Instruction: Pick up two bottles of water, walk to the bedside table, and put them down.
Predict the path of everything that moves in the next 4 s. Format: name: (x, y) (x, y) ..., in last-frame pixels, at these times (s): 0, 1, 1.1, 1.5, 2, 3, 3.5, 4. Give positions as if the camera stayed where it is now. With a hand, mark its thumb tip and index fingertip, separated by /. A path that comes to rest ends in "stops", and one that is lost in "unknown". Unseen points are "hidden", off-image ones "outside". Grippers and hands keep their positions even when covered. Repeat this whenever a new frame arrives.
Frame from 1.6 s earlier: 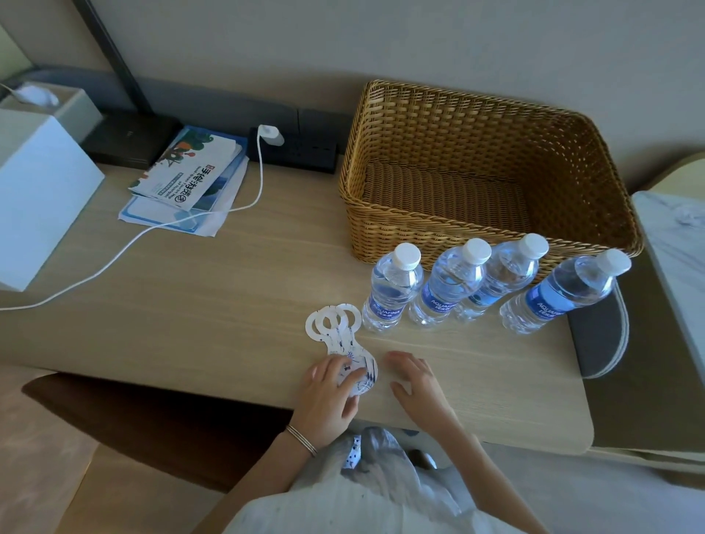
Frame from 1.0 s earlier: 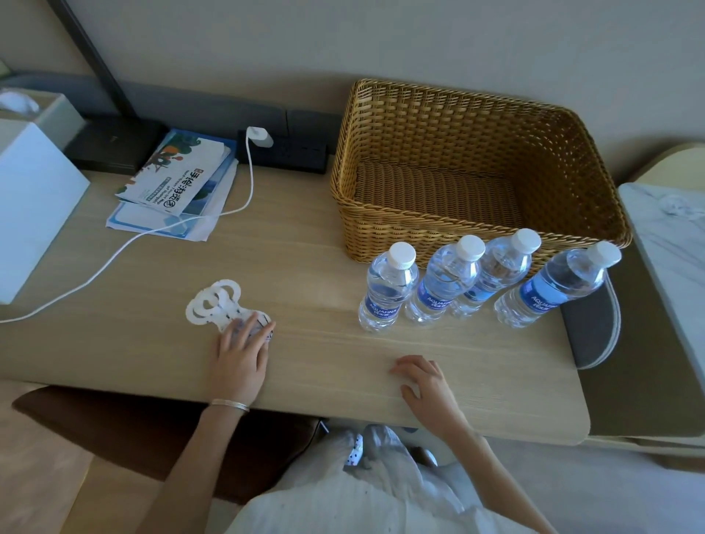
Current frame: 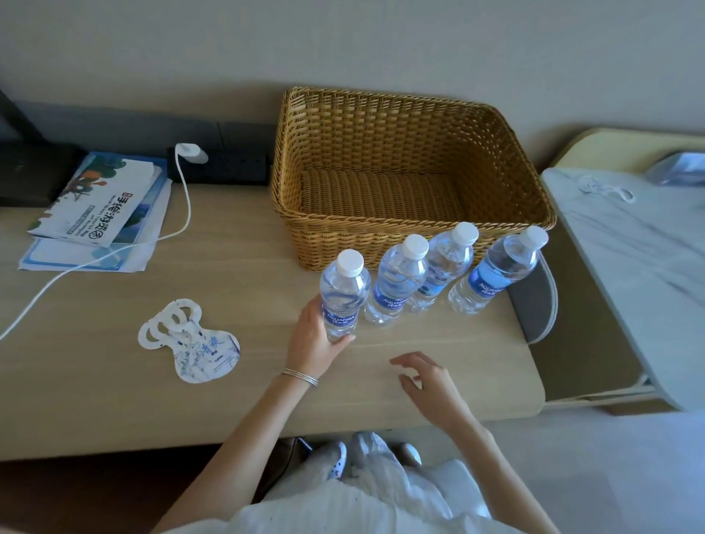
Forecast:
clear water bottle with blue label: (343, 301) (331, 332) (333, 327) (323, 336) (300, 333) (310, 338) (311, 339) (337, 342)
clear water bottle with blue label: (395, 283) (395, 283) (395, 283) (395, 283) (395, 283) (396, 348) (399, 341) (423, 352)
left hand: (352, 338)/(328, 301) (356, 346)/(311, 304) (362, 336)/(313, 294) (342, 334)/(302, 300) (330, 348)/(289, 305) (321, 364)/(303, 313) (328, 367)/(305, 324) (348, 375)/(328, 335)
right hand: (403, 377)/(389, 362) (402, 366)/(400, 351) (402, 367)/(401, 352) (402, 366)/(400, 354) (399, 370)/(403, 342) (391, 363)/(407, 323) (381, 349)/(408, 308) (404, 353)/(434, 324)

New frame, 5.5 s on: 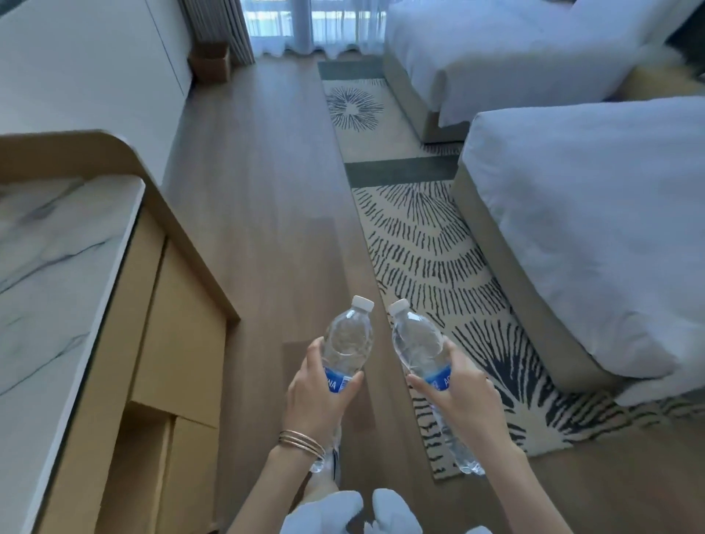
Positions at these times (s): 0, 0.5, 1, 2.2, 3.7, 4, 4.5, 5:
clear water bottle with blue label: (339, 372) (328, 244) (372, 146) (388, 64) (458, 5) (471, 8) outside outside
clear water bottle with blue label: (431, 374) (405, 252) (433, 150) (427, 73) (487, 8) (500, 12) (547, 3) (579, 1)
left hand: (364, 369)/(325, 334) (347, 241)/(322, 221) (385, 140)/(360, 126) (397, 60)/(384, 53) (463, 5)/outside (477, 9)/(476, 2) (523, 1)/outside outside
right hand: (405, 378)/(442, 335) (381, 244)/(420, 235) (417, 143)/(442, 137) (416, 66)/(435, 67) (480, 6)/(495, 6) (493, 10)/(509, 11) (541, 1)/(558, 2) outside/(589, 1)

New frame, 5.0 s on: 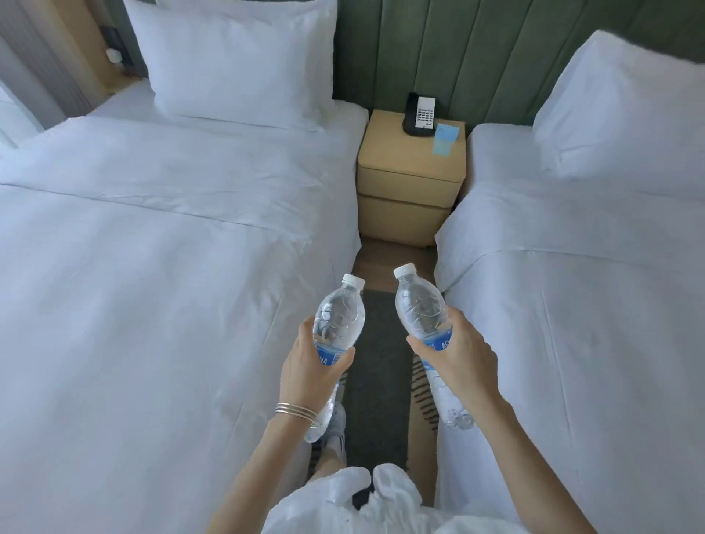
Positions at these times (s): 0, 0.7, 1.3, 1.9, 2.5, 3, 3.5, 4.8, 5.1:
clear water bottle with blue label: (332, 350) (345, 180) (383, 111) (385, 67) (391, 77) (396, 124) (393, 138) (398, 124) (399, 121)
clear water bottle with blue label: (432, 338) (411, 187) (435, 109) (424, 74) (415, 85) (414, 128) (418, 140) (415, 126) (416, 122)
left hand: (354, 348)/(321, 315) (361, 188)/(343, 179) (394, 120)/(378, 119) (396, 76)/(383, 76) (400, 81)/(391, 81) (404, 124)/(398, 120) (401, 134)/(393, 122) (403, 132)/(394, 122) (393, 151)/(387, 140)
right hand: (409, 336)/(438, 306) (395, 194)/(419, 180) (421, 118)/(437, 110) (413, 83)/(432, 70) (406, 89)/(423, 80) (408, 127)/(422, 117) (411, 136)/(427, 127) (408, 135)/(426, 124) (413, 156)/(423, 145)

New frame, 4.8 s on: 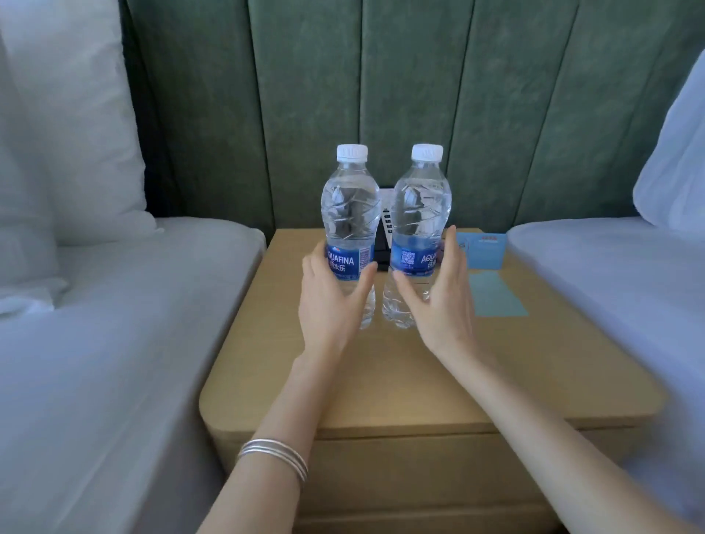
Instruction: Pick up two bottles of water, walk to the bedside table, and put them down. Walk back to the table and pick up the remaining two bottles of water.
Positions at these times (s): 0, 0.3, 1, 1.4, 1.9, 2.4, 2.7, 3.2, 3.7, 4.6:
clear water bottle with blue label: (415, 237) (418, 221) (418, 221) (418, 221) (418, 221) hidden hidden hidden hidden hidden
left hand: (374, 263)/(332, 236) (355, 343)/(319, 299) unknown
right hand: (395, 269)/(450, 225) (454, 354)/(471, 297) unknown

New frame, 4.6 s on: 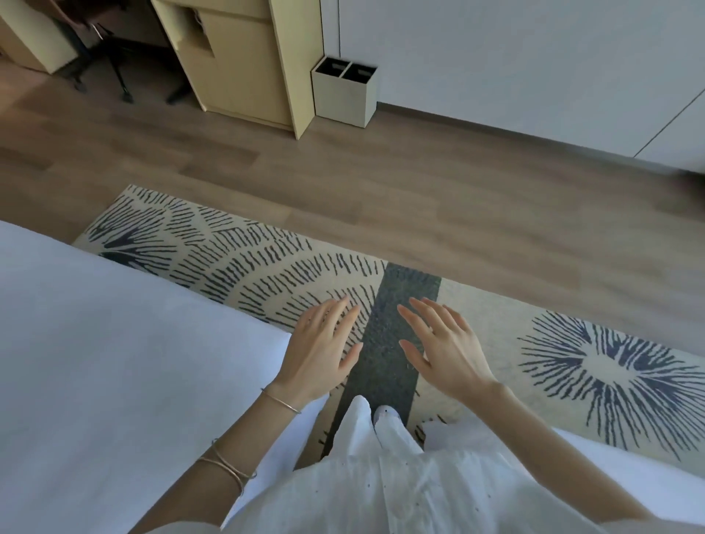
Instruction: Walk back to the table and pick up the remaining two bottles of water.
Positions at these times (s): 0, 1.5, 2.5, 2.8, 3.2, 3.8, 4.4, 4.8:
left hand: (358, 340)/(352, 312) (264, 106)/(258, 107) (185, 21)/(179, 21) outside outside outside outside outside
right hand: (403, 338)/(405, 311) (302, 96)/(301, 92) (213, 11)/(209, 8) outside outside outside outside outside

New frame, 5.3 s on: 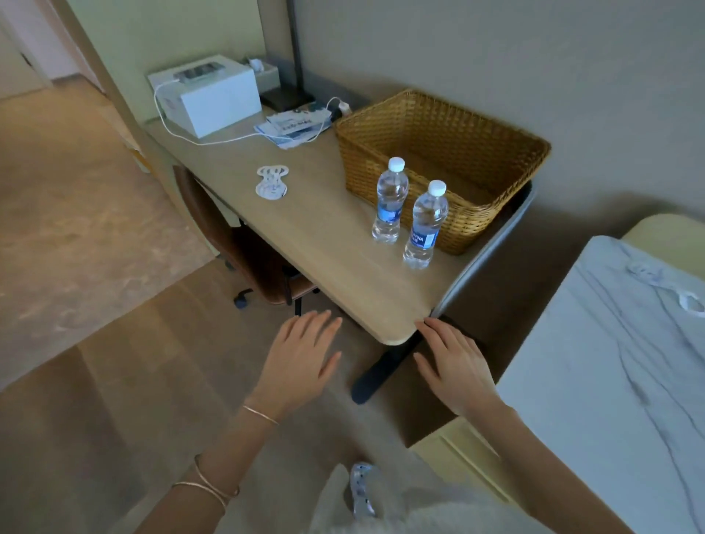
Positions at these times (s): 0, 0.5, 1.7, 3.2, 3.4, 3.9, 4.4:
clear water bottle with blue label: (425, 226) (425, 226) (425, 226) (414, 239) (394, 260) (390, 267) (389, 267)
left hand: (338, 350)/(334, 323) (341, 274)/(345, 258) (351, 234)/(364, 225) (349, 261)/(363, 257) (348, 261)/(363, 258) (349, 261)/(362, 257) (387, 233)/(386, 210)
right hand: (417, 354)/(419, 322) (402, 292)/(413, 270) (391, 244)/(419, 230) (393, 245)/(425, 243) (381, 267)/(413, 258) (376, 273)/(409, 266) (378, 276)/(410, 264)

